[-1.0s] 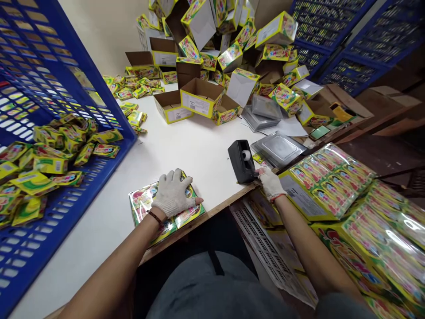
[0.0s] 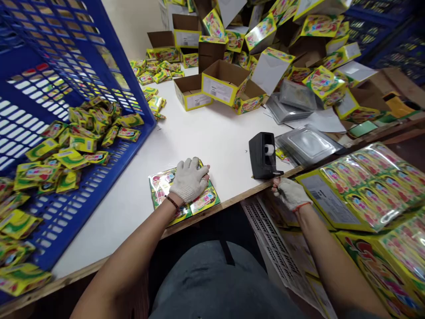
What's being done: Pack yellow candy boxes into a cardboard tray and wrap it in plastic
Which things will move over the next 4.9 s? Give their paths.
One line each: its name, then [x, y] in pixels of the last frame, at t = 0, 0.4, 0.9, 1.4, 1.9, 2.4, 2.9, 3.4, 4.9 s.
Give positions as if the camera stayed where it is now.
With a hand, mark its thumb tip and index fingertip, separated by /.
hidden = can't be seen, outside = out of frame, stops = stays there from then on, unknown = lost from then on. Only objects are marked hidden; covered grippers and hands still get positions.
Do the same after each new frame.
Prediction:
yellow candy box pack with clear plastic cover: [184, 191] [183, 194] [184, 193] [185, 193] [184, 194] [186, 183] [191, 168] [193, 171] [194, 171]
left hand: [207, 177]/[208, 169] [207, 173]/[208, 168] [204, 180]/[207, 169] [204, 181]/[207, 166] [173, 221]/[178, 205] [187, 210]/[187, 215] [194, 196]/[198, 194] [195, 196]/[198, 196] [180, 167]/[179, 165]
right hand: [270, 182]/[274, 186] [227, 182]/[238, 187] [210, 180]/[216, 181] [212, 191]/[207, 174] [207, 215]/[191, 212] [283, 166]/[280, 167] unknown

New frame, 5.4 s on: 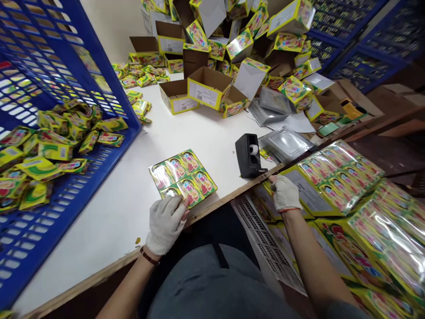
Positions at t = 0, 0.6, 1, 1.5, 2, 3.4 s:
yellow candy box pack with clear plastic cover: [183, 180] [187, 185] [184, 185] [188, 176] [185, 171] [183, 173]
left hand: [182, 209]/[187, 202] [164, 213]/[158, 206] [180, 222]/[168, 203] [180, 205]/[179, 202] [186, 196]/[188, 197] [182, 200]/[186, 200]

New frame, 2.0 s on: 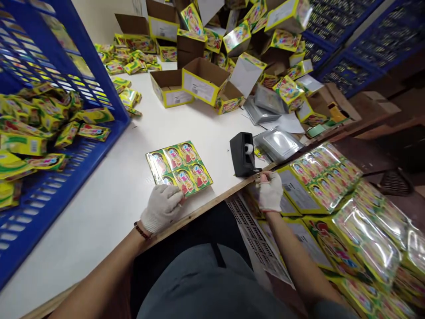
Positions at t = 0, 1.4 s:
right hand: [255, 176]/[255, 177] [247, 181]/[251, 190]

